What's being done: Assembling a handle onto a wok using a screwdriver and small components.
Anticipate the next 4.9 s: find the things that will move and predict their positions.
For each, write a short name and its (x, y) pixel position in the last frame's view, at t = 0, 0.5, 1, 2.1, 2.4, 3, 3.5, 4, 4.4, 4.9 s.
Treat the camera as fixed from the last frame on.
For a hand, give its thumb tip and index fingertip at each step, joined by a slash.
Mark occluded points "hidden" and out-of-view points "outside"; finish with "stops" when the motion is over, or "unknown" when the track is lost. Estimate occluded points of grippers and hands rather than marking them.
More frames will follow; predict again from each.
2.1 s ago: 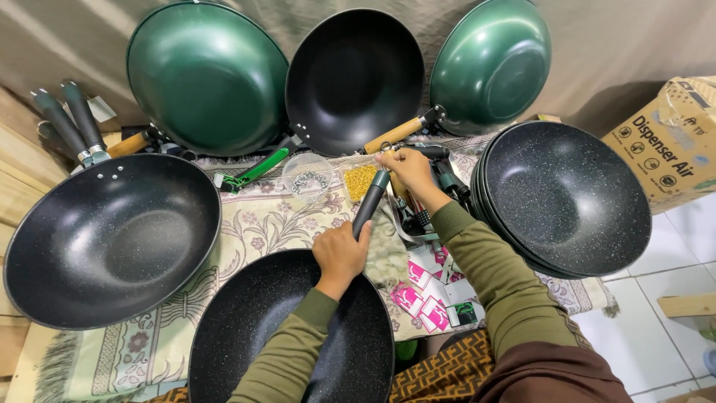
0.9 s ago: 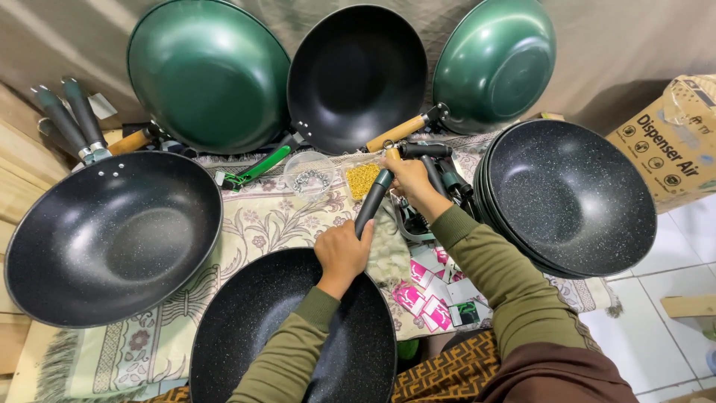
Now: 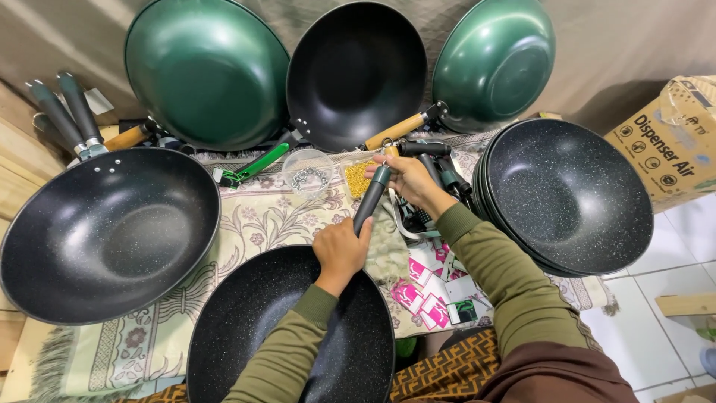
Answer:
left hand: (371, 220)/(352, 237) (371, 220)/(352, 238) (371, 221)/(352, 238) (372, 221)/(353, 238) (372, 221)/(353, 238) (373, 221)/(354, 237) (406, 181)/(384, 188) (396, 182)/(380, 191) (395, 184)/(379, 196) (394, 184)/(379, 197)
right hand: (385, 156)/(373, 157) (388, 158)/(381, 144) (381, 154)/(363, 159) (394, 152)/(381, 155) (391, 152)/(382, 156) (392, 153)/(378, 162) (391, 153)/(382, 163) (394, 147)/(396, 162) (395, 150)/(400, 160) (392, 162)/(383, 154)

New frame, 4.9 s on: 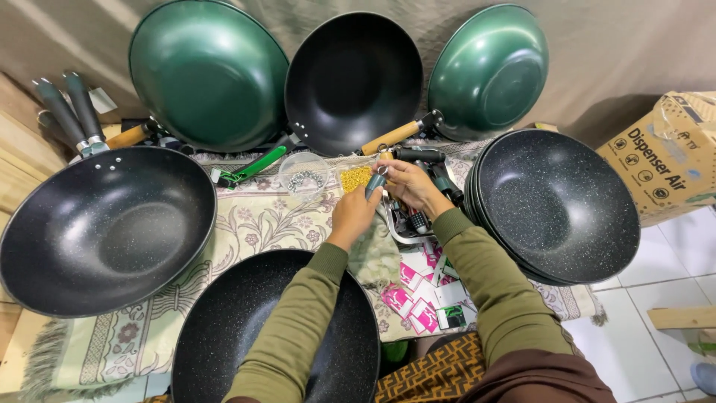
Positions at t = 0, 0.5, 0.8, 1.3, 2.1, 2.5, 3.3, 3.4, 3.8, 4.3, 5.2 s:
right hand: (383, 168)/(375, 159) (380, 166)/(376, 166) (376, 166)/(387, 177) (386, 171)/(379, 162) (376, 158)/(385, 177) (383, 166)/(378, 161) (373, 162)/(384, 175) (375, 160)/(381, 166) (384, 177)/(380, 162) (379, 171)/(378, 169) (384, 181)/(376, 162)

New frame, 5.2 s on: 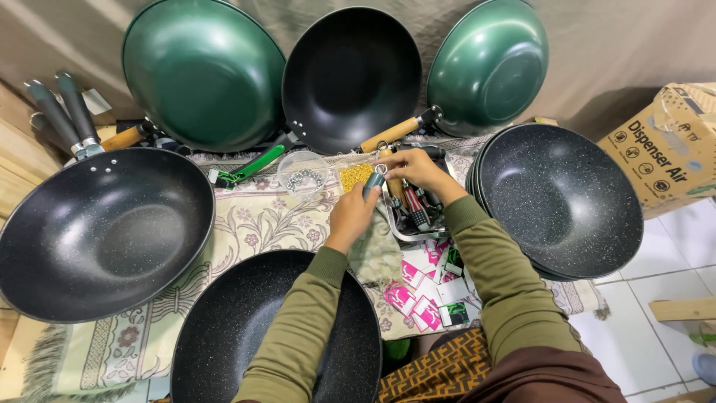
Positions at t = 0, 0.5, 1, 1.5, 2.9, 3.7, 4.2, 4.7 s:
right hand: (383, 179)/(375, 161) (380, 175)/(373, 161) (372, 166)/(379, 173) (379, 151)/(379, 164) (372, 160)/(377, 170) (385, 155)/(362, 159) (379, 155)/(372, 167) (369, 157)/(377, 170)

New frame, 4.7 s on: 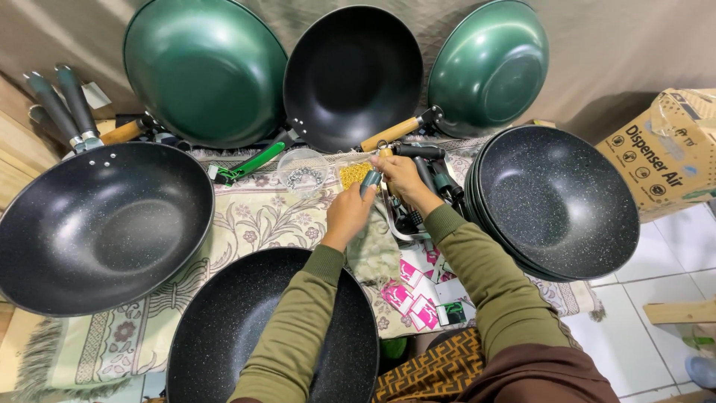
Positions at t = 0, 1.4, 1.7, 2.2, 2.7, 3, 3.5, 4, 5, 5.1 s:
black speckled wok with dark handle: (272, 330) (273, 332) (273, 333) (273, 332) (273, 332) (272, 332) (272, 331) (273, 332) (283, 322) (283, 317)
metal hanging ring screw: (378, 167) (378, 168) (378, 167) (378, 167) (377, 167) (378, 168) (377, 167) (377, 167) (405, 170) (410, 174)
left hand: (377, 187)/(365, 197) (361, 224)/(349, 224) (362, 226)/(350, 225) (352, 226)/(347, 225) (352, 228)/(346, 224) (352, 228)/(348, 225) (350, 228)/(346, 225) (352, 229)/(346, 225) (378, 228)/(370, 219) (387, 230)/(377, 219)
right hand: (371, 157)/(378, 171) (368, 159)/(382, 178) (370, 159)/(388, 178) (366, 160)/(387, 174) (372, 156)/(382, 179) (369, 158)/(385, 177) (367, 158)/(381, 174) (368, 161)/(380, 176) (394, 161)/(409, 167) (393, 158)/(409, 162)

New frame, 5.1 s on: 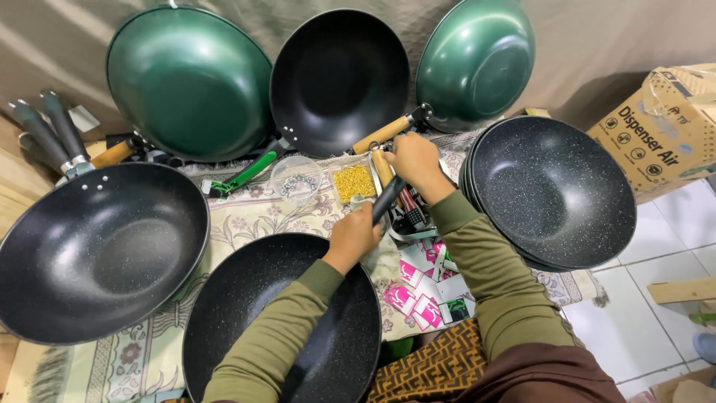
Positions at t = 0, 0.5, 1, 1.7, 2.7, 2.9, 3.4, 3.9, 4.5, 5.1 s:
black speckled wok with dark handle: (282, 320) (283, 304) stops
metal hanging ring screw: (400, 168) (432, 178) stops
left hand: (380, 227)/(370, 216) (347, 183)/(343, 186) (344, 188)/(342, 190) (357, 179)/(356, 173) (342, 172)/(346, 175) (352, 170)/(354, 173) (354, 167)/(353, 164) (358, 159)/(356, 162) (341, 158)/(342, 167) (335, 148)/(340, 160)
right hand: (382, 155)/(398, 157) (354, 177)/(355, 178) (353, 183)/(355, 184) (358, 159)/(361, 156) (359, 156)/(361, 157) (359, 152)/(361, 154) (360, 148)/(358, 147) (356, 147)/(355, 147) stops

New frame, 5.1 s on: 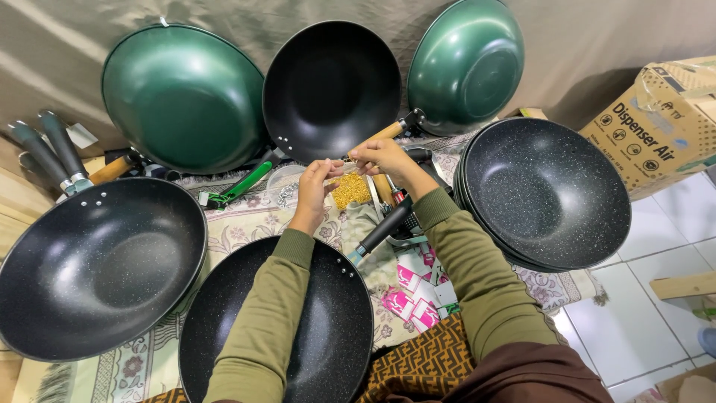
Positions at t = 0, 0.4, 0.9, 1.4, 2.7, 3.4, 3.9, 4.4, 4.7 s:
thin clear plastic tag string: (346, 160) (348, 160) (348, 162) (341, 168) (409, 177) (409, 206) (406, 235) stops
left hand: (328, 159)/(334, 170) (324, 157)/(332, 166) (324, 162)/(333, 168) (333, 164)/(340, 170) (409, 171)/(407, 167) (416, 213)/(413, 210) (398, 254)/(398, 254) stops
right hand: (350, 153)/(352, 156) (352, 154)/(352, 158) (355, 160)/(352, 158) (341, 181)/(338, 169) (405, 190)/(396, 172) (411, 209)/(410, 211) (410, 248)/(408, 245) (411, 241)/(411, 242) (412, 239)/(411, 240)

